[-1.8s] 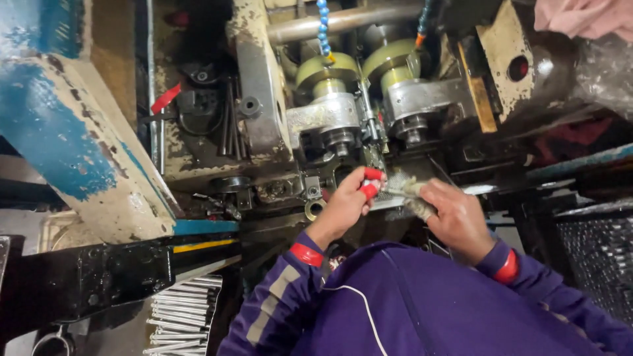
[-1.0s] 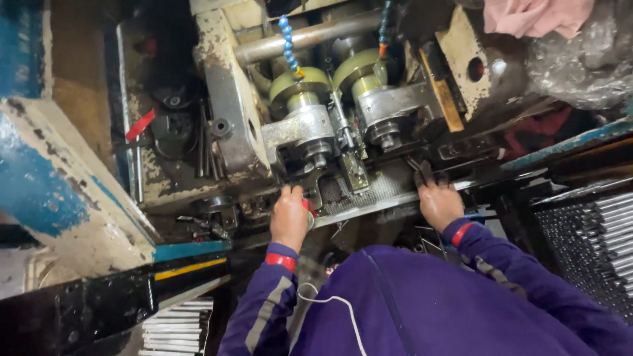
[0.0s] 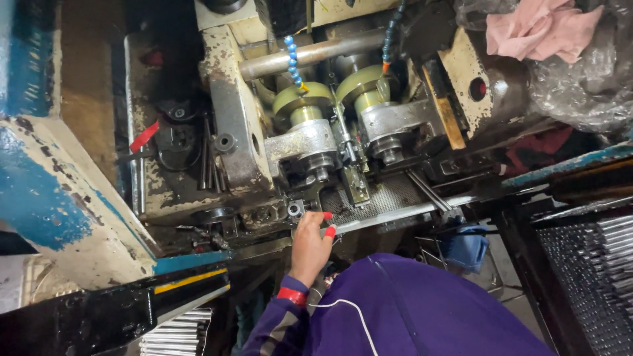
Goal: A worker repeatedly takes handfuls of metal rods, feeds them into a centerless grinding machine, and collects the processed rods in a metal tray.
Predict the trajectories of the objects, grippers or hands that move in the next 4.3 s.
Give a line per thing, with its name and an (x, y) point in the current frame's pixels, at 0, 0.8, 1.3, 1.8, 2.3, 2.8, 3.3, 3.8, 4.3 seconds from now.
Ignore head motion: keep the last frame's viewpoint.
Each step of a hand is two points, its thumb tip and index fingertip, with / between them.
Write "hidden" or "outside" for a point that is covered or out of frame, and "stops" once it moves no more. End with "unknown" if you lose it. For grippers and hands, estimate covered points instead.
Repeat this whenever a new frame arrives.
steel rod: (341, 125) (337, 135) (332, 188) (374, 199) (377, 209) (424, 173) (420, 182) (420, 182) hidden
steel rod: hidden (373, 192) (335, 118) (338, 117) (338, 117) (338, 117) (338, 117) (338, 117) (337, 123)
small metal ring gauge: (295, 209) (295, 209) (295, 209) (293, 197) (357, 201) (291, 194) (293, 202) stops
left hand: (333, 230)/(330, 218) (356, 165)/(346, 163) (340, 203)/(340, 208) (306, 207)/(303, 196) (355, 197)/(363, 190) (303, 203)/(300, 194) (326, 214)/(324, 203) (337, 217)/(336, 208) (353, 146)/(340, 144)

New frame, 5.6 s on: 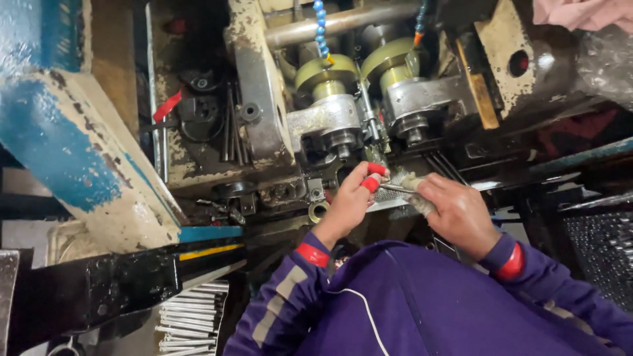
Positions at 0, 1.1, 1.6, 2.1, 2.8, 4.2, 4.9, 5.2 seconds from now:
steel rod: (401, 189) (469, 154) hidden hidden hidden hidden hidden hidden
steel rod: (365, 100) (365, 100) (365, 100) (365, 100) (360, 137) (440, 166) hidden hidden
steel rod: hidden hidden hidden hidden (379, 121) (372, 93) stops
small metal ring gauge: (377, 181) (319, 184) (317, 176) (317, 176) (317, 176) (341, 171) (328, 187) (314, 182)
left hand: (377, 175)/(384, 174) (337, 183)/(334, 171) (366, 195)/(369, 185) (371, 169)/(372, 161) (364, 165)/(370, 163) (351, 171)/(353, 164) (346, 184)/(345, 172) (368, 188)/(369, 180)
right hand: (410, 199)/(411, 188) outside unknown

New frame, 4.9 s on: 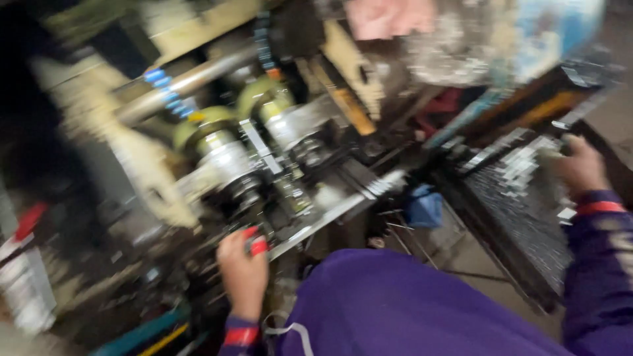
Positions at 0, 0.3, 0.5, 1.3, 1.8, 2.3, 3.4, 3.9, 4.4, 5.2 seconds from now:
steel rod: (256, 140) (256, 140) (256, 140) (258, 210) (307, 211) (299, 225) (417, 199) hidden hidden hidden
steel rod: hidden hidden hidden (249, 148) (255, 143) (255, 143) (255, 143) (255, 143) (255, 143) (269, 207)
small metal ring gauge: (251, 242) (236, 241) (236, 241) (236, 241) (229, 231) (279, 222) (243, 239) (253, 249) (227, 249) (227, 249)
left hand: (258, 243)/(253, 231) (280, 240)/(279, 230) (269, 213)/(266, 200) (265, 226)/(268, 229) (241, 240)/(234, 233) (272, 222)/(279, 216) (252, 245)/(244, 234) (263, 245)/(256, 237) (277, 204)/(272, 189) (280, 224)/(282, 228)
right hand: (545, 151)/(552, 136) (514, 178)/(516, 166) (458, 197)/(461, 185) (260, 179)/(255, 166) (297, 208)/(293, 206) (317, 231)/(311, 228) (423, 211)/(418, 194) (544, 165)/(548, 145) (498, 205)/(510, 202) (260, 162)/(259, 155)

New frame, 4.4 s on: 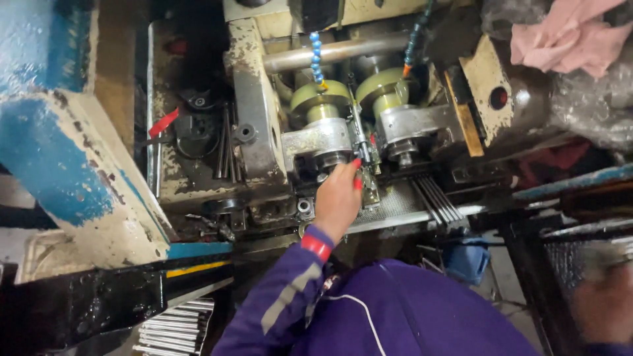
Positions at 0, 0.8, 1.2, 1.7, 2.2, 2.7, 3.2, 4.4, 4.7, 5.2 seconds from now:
steel rod: (357, 124) (344, 181) (390, 187) (384, 201) (441, 187) hidden hidden hidden hidden hidden
steel rod: hidden (348, 111) (357, 117) (357, 117) (357, 117) (357, 117) (357, 117) (373, 167) (390, 198) (388, 204)
small metal ring gauge: (304, 206) (304, 206) (307, 194) (364, 193) (311, 198) (323, 200) (303, 197) (303, 197) (323, 197) (360, 191)
left hand: (358, 180)/(359, 165) (349, 201)/(350, 205) (326, 205)/(319, 194) (363, 188)/(370, 185) (314, 201)/(315, 189) (336, 199)/(334, 190) (356, 185)/(352, 174) (357, 201)/(357, 191) (328, 200)/(327, 194) (360, 194)/(369, 185)
right hand: (585, 271)/(601, 274) (351, 138)/(353, 132) (388, 183)/(378, 179) (393, 211)/(394, 202) (432, 205)/(432, 199) outside (547, 251)/(555, 243) (376, 160)/(365, 139) (390, 206)/(392, 193) (408, 213)/(403, 206)

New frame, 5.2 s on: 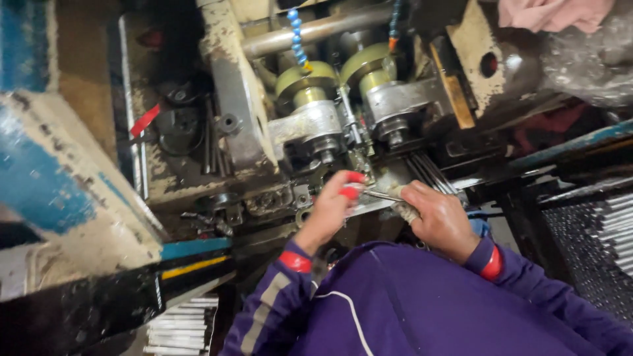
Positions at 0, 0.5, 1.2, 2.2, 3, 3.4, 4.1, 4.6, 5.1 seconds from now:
steel rod: (386, 197) (446, 172) hidden hidden hidden hidden hidden hidden hidden
steel rod: (346, 105) (346, 105) (346, 105) (333, 163) (379, 184) (375, 186) (426, 170) hidden hidden
small metal ring gauge: (355, 186) (307, 192) (296, 191) (296, 191) (353, 176) (354, 177) (318, 176) (321, 185) (289, 176)
left hand: (354, 189)/(363, 179) (319, 194)/(311, 176) (348, 202)/(346, 190) (338, 180)/(342, 185) (349, 174)/(357, 168) (355, 175)/(365, 171) (327, 184)/(322, 167) (328, 188)/(323, 171) (351, 158)/(347, 144)
right hand: (407, 205)/(401, 198) (474, 189)/(474, 185) (629, 236)/outside (343, 130)/(345, 119) (381, 193)/(387, 184) (388, 194)/(382, 189) (431, 182)/(428, 173) outside (562, 245)/(572, 241)

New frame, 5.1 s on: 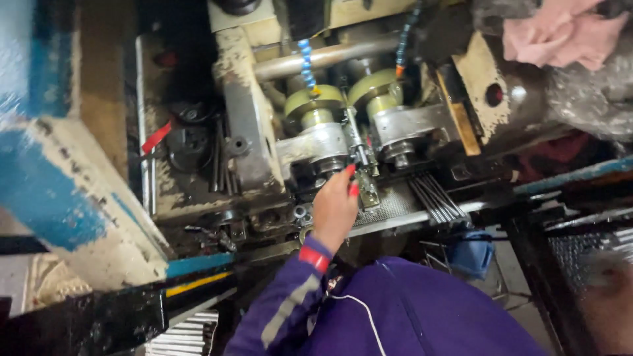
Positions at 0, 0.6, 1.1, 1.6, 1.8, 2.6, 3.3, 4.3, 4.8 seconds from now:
steel rod: (352, 128) (344, 168) (373, 174) (381, 196) (378, 201) (436, 179) hidden hidden hidden
steel rod: hidden (361, 159) (348, 114) (348, 114) (348, 114) (348, 114) (348, 114) (344, 174) (394, 199)
small metal ring gauge: (300, 212) (300, 212) (300, 212) (356, 186) (360, 190) (310, 194) (303, 195) (303, 195) (303, 186)
left hand: (355, 186)/(353, 171) (347, 193)/(353, 191) (345, 202)/(344, 191) (359, 186)/(366, 182) (358, 182)/(369, 183) (329, 193)/(316, 179) (354, 200)/(354, 188) (347, 193)/(351, 196) (308, 198)/(308, 185)
right hand: (571, 285)/(581, 282) (367, 191)/(367, 161) (370, 158)/(361, 148) (392, 210)/(392, 200) (400, 216)/(388, 206) (498, 200)/(492, 184) (590, 271)/(597, 260) (348, 140)/(350, 130) (390, 192)/(384, 189)

